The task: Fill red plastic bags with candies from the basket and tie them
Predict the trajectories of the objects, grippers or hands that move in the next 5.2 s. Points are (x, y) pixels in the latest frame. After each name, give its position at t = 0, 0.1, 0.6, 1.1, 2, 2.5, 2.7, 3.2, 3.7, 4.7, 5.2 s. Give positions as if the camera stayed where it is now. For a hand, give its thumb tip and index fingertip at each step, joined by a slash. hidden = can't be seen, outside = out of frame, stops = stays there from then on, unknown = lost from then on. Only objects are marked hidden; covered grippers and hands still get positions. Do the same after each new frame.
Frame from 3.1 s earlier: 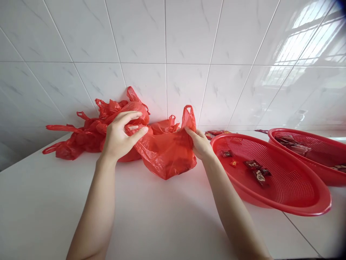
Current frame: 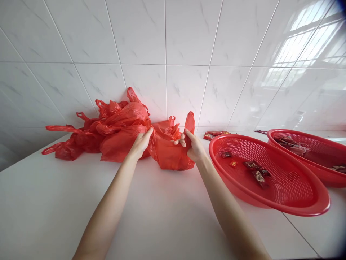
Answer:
red plastic bag filled with candies: (171, 152) (172, 153) (169, 157) (170, 164) (171, 168) (171, 169) (171, 170) (171, 169) (171, 169) (172, 168) (172, 166)
left hand: (154, 128)/(155, 134) (154, 127)/(156, 134) (155, 127)/(145, 139) (171, 137)/(173, 141) (172, 141)/(160, 153) (177, 159)/(170, 162) (177, 156)/(171, 163) (177, 151)/(168, 161) (175, 147)/(170, 160) (173, 149)/(162, 154) (173, 142)/(168, 152)
right hand: (186, 128)/(183, 139) (185, 128)/(183, 139) (179, 134)/(179, 144) (171, 142)/(175, 153) (174, 158)/(174, 156) (179, 158)/(175, 155) (181, 158)/(176, 158) (176, 158)/(176, 157) (172, 156)/(176, 156) (169, 156)/(180, 155) (172, 147)/(170, 141)

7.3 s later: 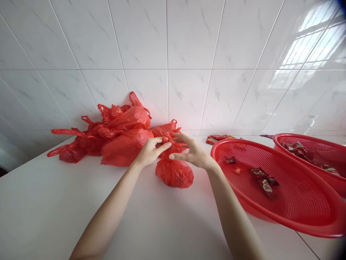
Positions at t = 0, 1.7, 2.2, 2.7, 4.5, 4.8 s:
red plastic bag filled with candies: (175, 170) (179, 171) (177, 169) (174, 171) (77, 133) (78, 133)
left hand: (172, 145)/(173, 147) (177, 146)/(180, 144) (169, 140)/(163, 147) (169, 140)/(162, 150) (78, 128)/(72, 127) (87, 104)/(77, 97)
right hand: (169, 157)/(169, 136) (167, 150)/(165, 152) (169, 161)/(165, 154) (166, 158)/(176, 162) (214, 155)/(208, 144) unknown

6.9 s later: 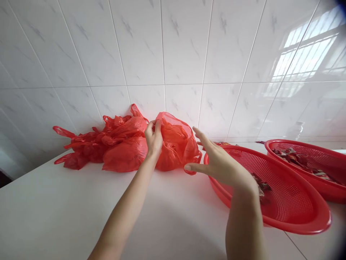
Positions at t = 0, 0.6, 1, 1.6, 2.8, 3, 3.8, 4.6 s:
empty red plastic bag: (176, 139) (187, 153) (196, 164) (205, 163) (180, 183) (182, 183) (180, 186) (179, 188)
left hand: (159, 121)/(160, 126) (155, 131)/(158, 137) (168, 137)/(168, 133) (190, 170)/(197, 162) (160, 176)/(172, 178) (164, 172)/(171, 172) (170, 173)/(169, 162) (169, 182)/(168, 173)
right hand: (192, 163)/(194, 129) (224, 147)/(212, 134) (227, 148)/(215, 136) (221, 139)/(212, 133) (192, 193)/(192, 194) (187, 194)/(189, 185) (186, 192)/(184, 196) (185, 203)/(183, 184)

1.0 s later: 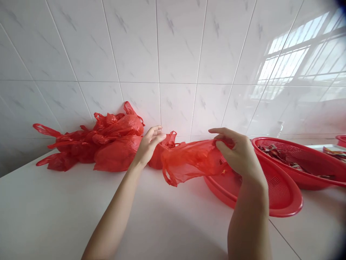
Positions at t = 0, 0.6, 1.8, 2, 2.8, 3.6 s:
empty red plastic bag: (192, 160) (200, 159) (176, 179) (177, 179) (176, 183) (174, 185)
left hand: (165, 135)/(165, 131) (186, 167)/(193, 158) (156, 173)/(168, 175) (159, 170)/(166, 170) (166, 170)/(164, 160) (165, 180)/(163, 171)
right hand: (221, 144)/(209, 133) (216, 136)/(207, 130) (188, 188)/(187, 190) (182, 190)/(184, 181) (182, 188)/(179, 192) (180, 199)/(178, 181)

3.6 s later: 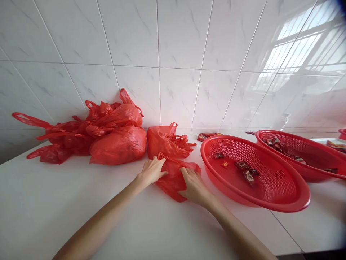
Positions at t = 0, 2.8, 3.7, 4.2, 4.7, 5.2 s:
empty red plastic bag: (176, 178) (187, 174) (182, 174) (182, 178) stops
handful of wrapped candies: (248, 170) hidden (233, 163) (230, 165) (229, 162) (235, 164)
left hand: (165, 173)/(164, 164) (181, 180)/(185, 179) (172, 177)/(172, 176) (172, 182)/(171, 181) stops

